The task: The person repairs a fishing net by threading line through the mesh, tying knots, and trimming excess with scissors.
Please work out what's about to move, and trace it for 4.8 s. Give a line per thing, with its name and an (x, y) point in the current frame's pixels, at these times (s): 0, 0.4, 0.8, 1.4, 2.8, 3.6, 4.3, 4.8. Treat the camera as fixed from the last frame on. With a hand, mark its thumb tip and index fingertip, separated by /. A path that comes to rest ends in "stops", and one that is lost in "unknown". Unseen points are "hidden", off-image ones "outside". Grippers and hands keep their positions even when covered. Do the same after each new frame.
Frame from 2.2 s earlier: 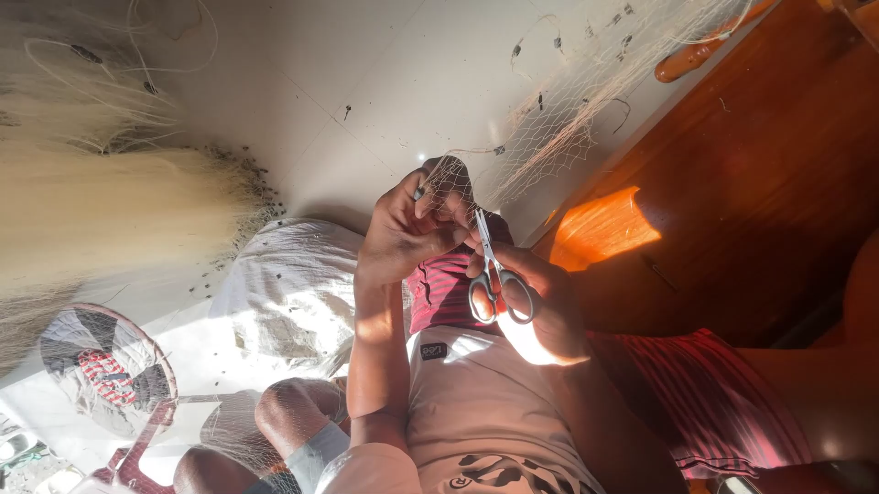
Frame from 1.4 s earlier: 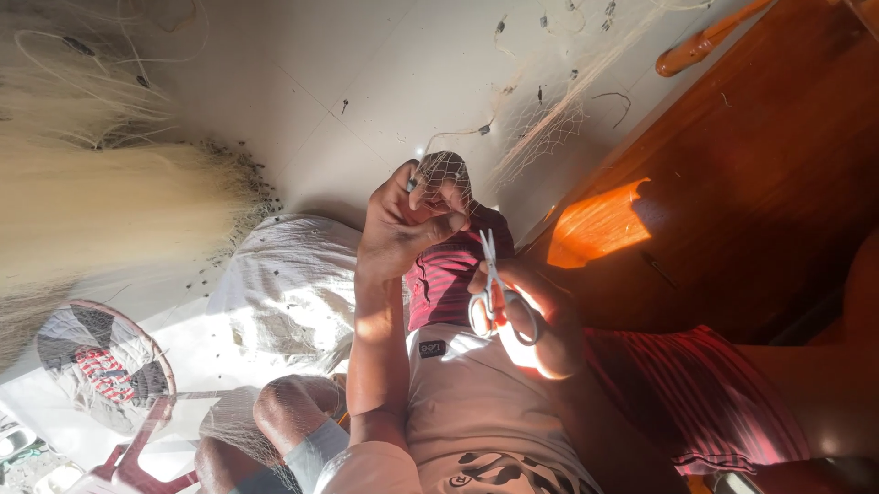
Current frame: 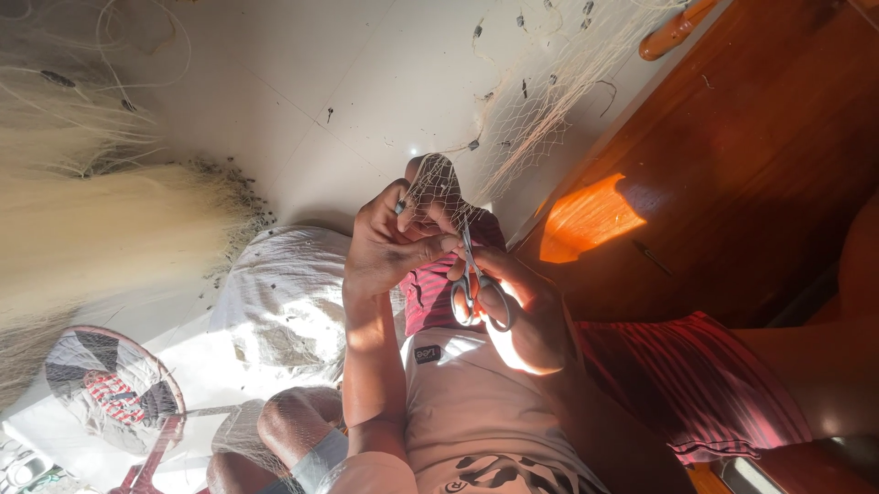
metal scissors: (472, 276) (471, 276) (470, 278) (574, 264) (568, 272) stops
nylon fishing net with small weights: (442, 185) (440, 185) (437, 185) (403, 187) (400, 190) (410, 180) (440, 174) (441, 174)
left hand: (463, 245)/(426, 223) (465, 248)/(413, 232) (462, 246)/(410, 233) (405, 221)/(356, 223) (398, 222)/(356, 230) (402, 211)/(361, 216) (420, 199)/(428, 176) (425, 198)/(436, 187)
right hand: (483, 293)/(456, 270) (481, 295)/(455, 267) (462, 307)/(465, 256) (566, 278)/(579, 271) (437, 189)/(429, 193) (447, 203)/(439, 197) (470, 195)/(464, 190) (480, 186)/(480, 180)

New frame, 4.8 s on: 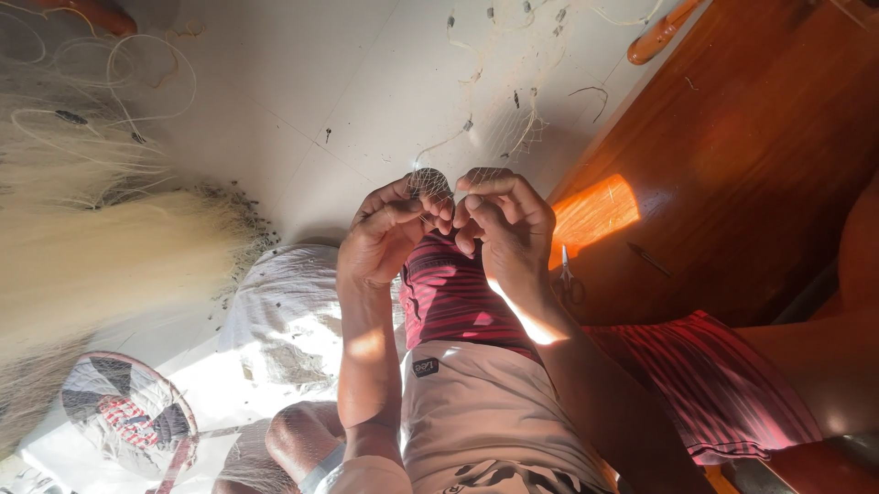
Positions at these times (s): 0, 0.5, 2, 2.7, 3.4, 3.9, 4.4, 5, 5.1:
left hand: (418, 209)/(429, 198) (411, 219)/(419, 216) (435, 234)/(393, 217) (437, 229)/(394, 214) (433, 229)/(390, 216) (433, 227)/(393, 217) stops
right hand: (470, 196)/(470, 190) (457, 209)/(481, 193) (446, 214)/(469, 183) (452, 225)/(477, 209) (459, 224)/(452, 213) (442, 220)/(439, 217) (449, 224)/(453, 231) stops

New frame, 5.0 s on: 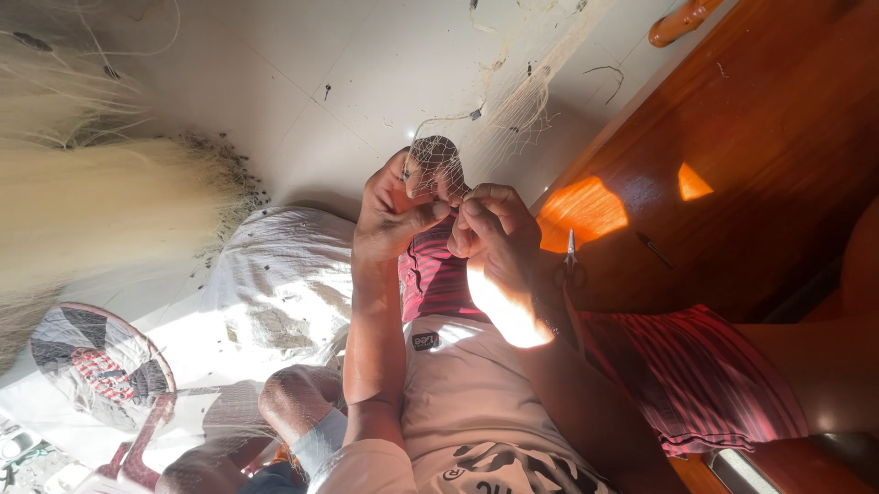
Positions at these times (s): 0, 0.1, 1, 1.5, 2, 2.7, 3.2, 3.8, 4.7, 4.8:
left hand: (457, 205)/(413, 192) (456, 206)/(412, 193) (455, 207)/(410, 199) (452, 197)/(413, 189) (443, 194)/(415, 172) (450, 173)/(398, 180) (465, 193)/(413, 189) (464, 185)/(411, 187) (447, 187)/(402, 188) (449, 187)/(404, 188)
right hand: (469, 200)/(471, 205) (470, 199)/(472, 206) (464, 204)/(463, 198) (468, 200)/(465, 199) (478, 197)/(474, 199) (497, 186)/(497, 192) (513, 167)/(494, 165) (485, 186)/(484, 180) (472, 192)/(466, 192) (470, 191)/(464, 194)

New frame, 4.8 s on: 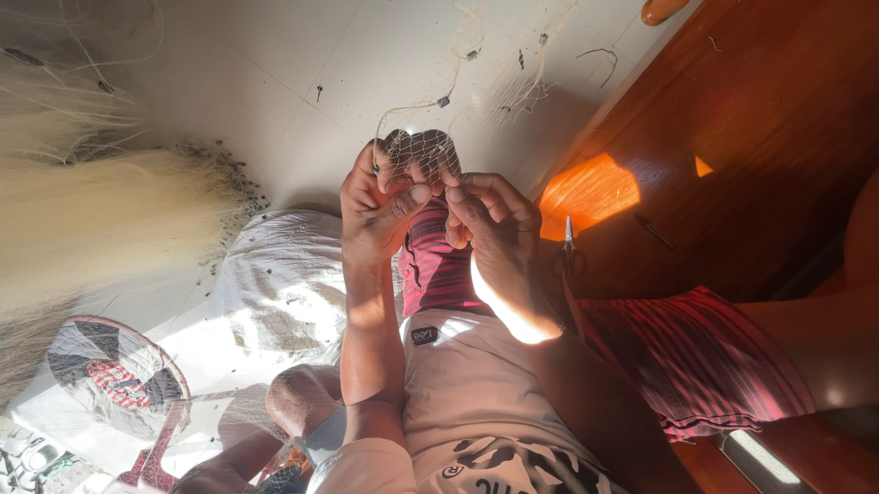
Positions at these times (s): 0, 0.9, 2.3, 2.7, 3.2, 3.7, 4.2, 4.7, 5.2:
left hand: (430, 186)/(385, 190) (416, 199)/(380, 199) (435, 192)/(384, 185) (443, 202)/(387, 191) (423, 201)/(371, 190) (420, 211)/(371, 198) (430, 199)/(382, 189) (423, 203)/(376, 194) (402, 201)/(362, 190)
right hand: (452, 189)/(446, 192) (472, 156)/(444, 160) (470, 188)/(460, 193) (470, 188)/(464, 192) (456, 187)/(453, 185) (473, 195)/(449, 202) (493, 197)/(502, 176) (467, 183)/(467, 184) (458, 187)/(451, 188)

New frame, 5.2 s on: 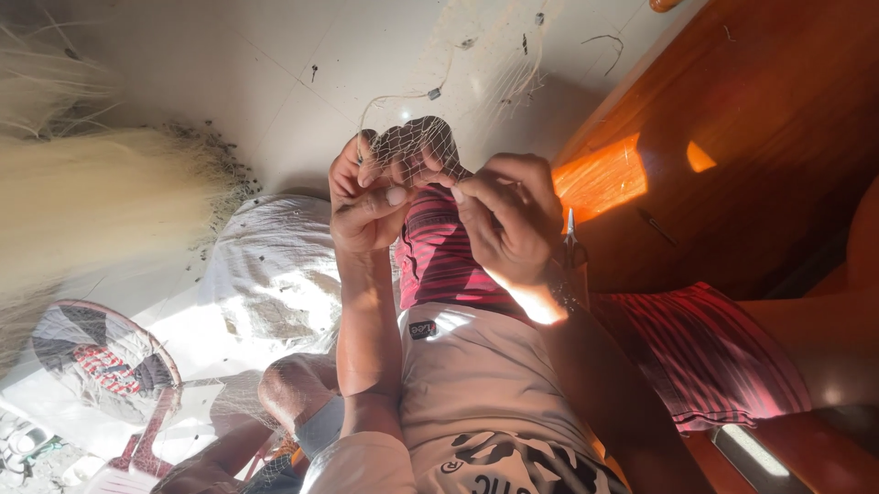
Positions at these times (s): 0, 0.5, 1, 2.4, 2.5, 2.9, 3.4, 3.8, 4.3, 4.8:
nylon fishing net with small weights: (418, 144) (425, 147) (424, 147) (423, 144) (422, 144) (420, 153) (417, 160) (426, 152) (393, 150) (378, 151)
thin dark netting needle: (658, 228) (658, 228) (658, 228) (658, 228) (658, 228) (658, 228) (647, 205) (641, 193) (636, 181) (484, 116)
left hand: (405, 195)/(364, 182) (407, 194)/(366, 189) (418, 197)/(375, 197) (438, 183)/(384, 192) (439, 193)/(379, 200) (444, 214)/(393, 219) (420, 218)/(367, 222) (436, 189)/(384, 207) (419, 195)/(364, 207) (396, 179)/(360, 208)
right hand: (465, 182)/(458, 183) (458, 193)/(462, 193) (466, 205)/(453, 182) (447, 212)/(440, 176) (445, 220)/(442, 181) (449, 235)/(450, 200) (723, 228)/(732, 212) (654, 244)/(666, 229) (624, 190)/(638, 168) (444, 97)/(429, 106)

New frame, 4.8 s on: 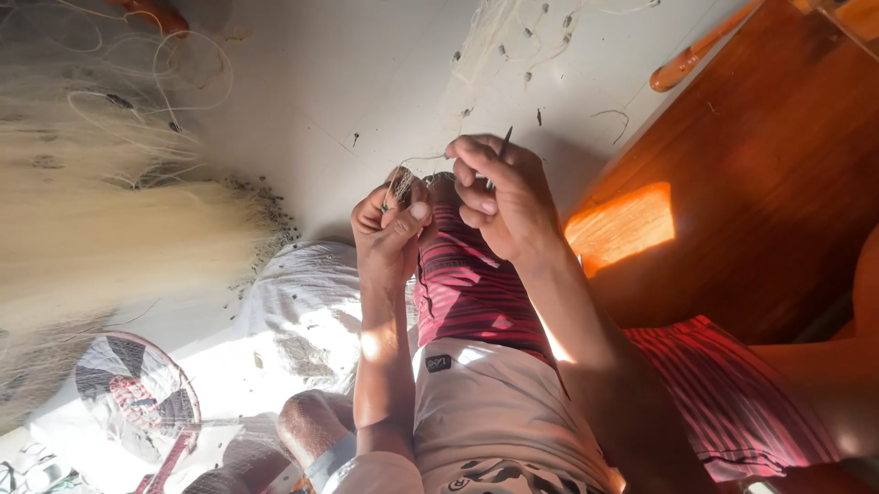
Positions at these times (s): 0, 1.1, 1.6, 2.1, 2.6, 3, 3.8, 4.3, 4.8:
nylon fishing net with small weights: (409, 182) (442, 178) (438, 177) (433, 182) (438, 184) (440, 189) (432, 191) (431, 190) (424, 185)
thin dark netting needle: (500, 155) (541, 209) (524, 223) (475, 235) (474, 229) (498, 225) (486, 223) (478, 221) (649, 140)
left hand: (423, 207)/(390, 231) (450, 204)/(409, 210) (460, 204)/(418, 213) (456, 221)/(399, 228) (476, 221)/(413, 237) (477, 221)/(423, 242) (460, 218)/(406, 238) (467, 214)/(416, 234) (465, 207)/(409, 226)
right hand: (467, 140)/(454, 148) (502, 204)/(499, 194) (527, 232)/(517, 207) (481, 246)/(464, 229) (491, 236)/(468, 220) (508, 223)/(485, 215) (491, 290)/(461, 286) (488, 222)/(478, 222) (668, 127)/(646, 135)

